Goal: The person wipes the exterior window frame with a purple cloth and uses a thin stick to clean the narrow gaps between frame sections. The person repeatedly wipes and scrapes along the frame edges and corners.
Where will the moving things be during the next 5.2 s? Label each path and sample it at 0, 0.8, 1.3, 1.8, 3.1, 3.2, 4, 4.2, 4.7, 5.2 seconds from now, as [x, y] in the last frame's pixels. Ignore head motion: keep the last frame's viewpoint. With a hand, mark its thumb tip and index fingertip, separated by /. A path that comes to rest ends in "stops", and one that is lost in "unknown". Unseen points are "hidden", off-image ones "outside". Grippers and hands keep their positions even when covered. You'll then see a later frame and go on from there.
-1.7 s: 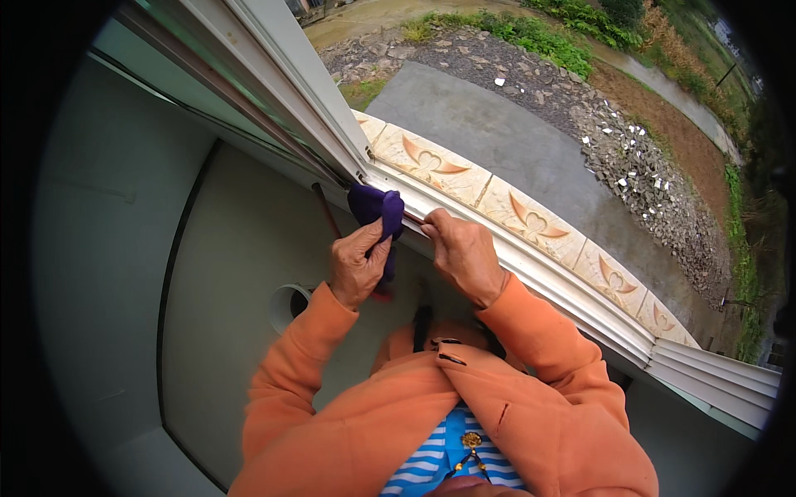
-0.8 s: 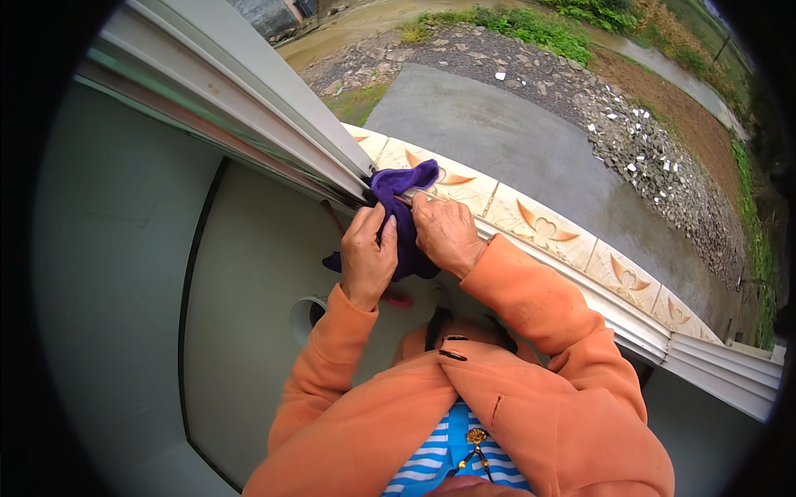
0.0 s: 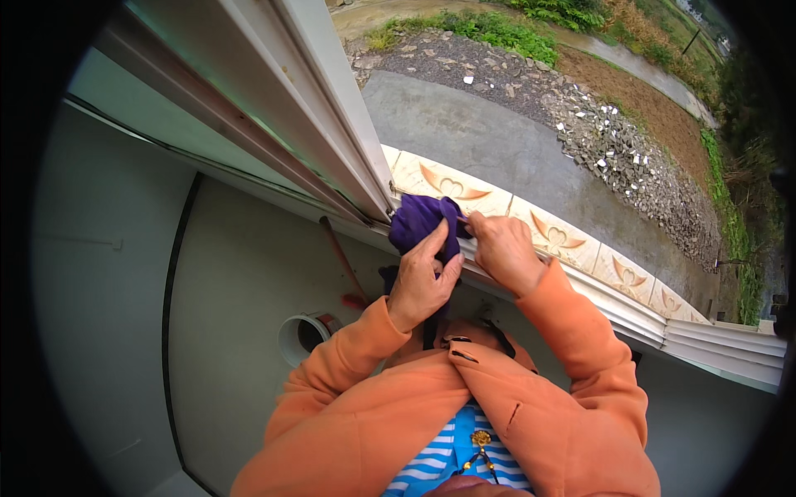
purple cloth: [420, 224] [419, 237] [530, 198] [331, 365] [463, 309] [462, 312] [454, 310] [456, 308] [451, 301] [442, 329]
thin brown stick: [463, 220] [428, 209] [573, 196] [590, 229] [544, 231] [544, 234] [482, 247] [453, 227] [465, 163] [355, 75]
white-framed sliding window pane: [274, 106] [274, 106] [274, 106] [274, 106] [274, 106] [274, 106] [274, 106] [274, 106] [274, 106] [255, 68]
left hand: [460, 256]/[445, 221] [422, 256]/[398, 210] [499, 205]/[502, 182] [218, 475]/[200, 438] [456, 284]/[448, 313] [455, 283]/[448, 315] [460, 285]/[455, 296] [461, 284]/[457, 290] [449, 278]/[446, 296] [416, 314]/[423, 327]
right hand: [478, 232]/[478, 229] [442, 234]/[440, 229] [584, 220]/[576, 219] [614, 260]/[611, 256] [570, 280]/[567, 265] [568, 283]/[565, 267] [547, 262]/[530, 245] [523, 250]/[500, 227] [522, 203]/[527, 199] [346, 100]/[330, 122]

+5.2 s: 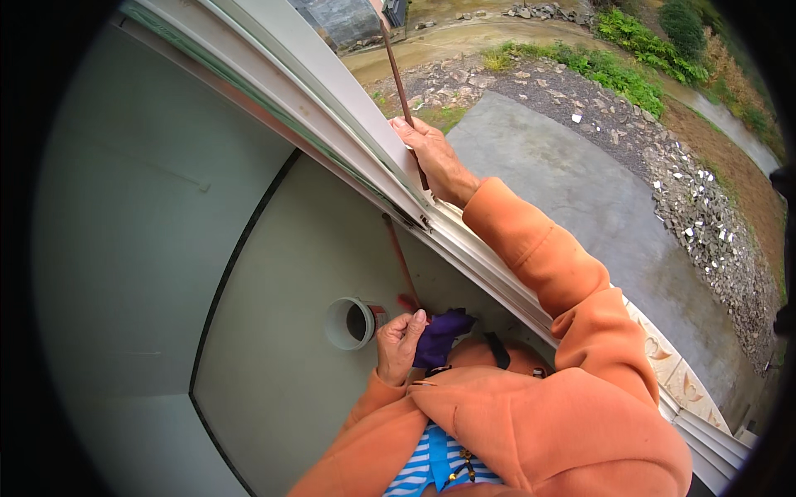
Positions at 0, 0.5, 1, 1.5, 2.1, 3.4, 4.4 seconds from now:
purple cloth: [440, 335] [454, 339] [463, 336] [495, 339] [500, 327] [449, 308] [397, 280]
thin brown stick: [402, 97] [401, 84] [488, 111] [651, 163] [665, 313] [727, 451] [469, 229]
white-framed sliding window pane: [311, 87] [315, 88] [365, 89] [397, 77] [397, 77] [574, 194] [404, 119]
left hand: [421, 313]/[425, 329] [436, 315]/[441, 331] [454, 312]/[453, 327] [493, 308]/[492, 283] [514, 293]/[531, 270] [458, 286]/[469, 284] [376, 237]/[379, 222]
right hand: [392, 117]/[379, 133] [398, 116]/[390, 143] [494, 172]/[487, 207] [622, 224]/[595, 235] [589, 355]/[585, 344] [712, 429]/[702, 418] [481, 286]/[484, 273]

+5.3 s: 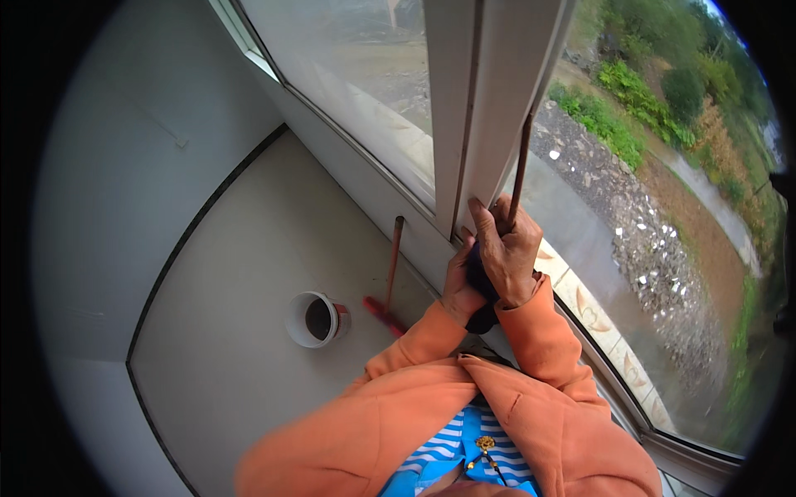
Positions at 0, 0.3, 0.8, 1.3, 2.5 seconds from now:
purple cloth: [479, 280] [484, 271] [481, 275] [475, 277] [462, 349]
thin brown stick: [521, 168] [540, 164] [529, 170] [520, 168] [488, 353]
left hand: [465, 232]/[494, 225] [468, 229]/[496, 223] [466, 232]/[498, 229] [465, 236]/[493, 232] [469, 335]/[472, 321]
right hand: [476, 205]/[486, 199] [483, 205]/[485, 199] [478, 209]/[483, 202] [472, 215]/[476, 199] [520, 377]/[516, 375]

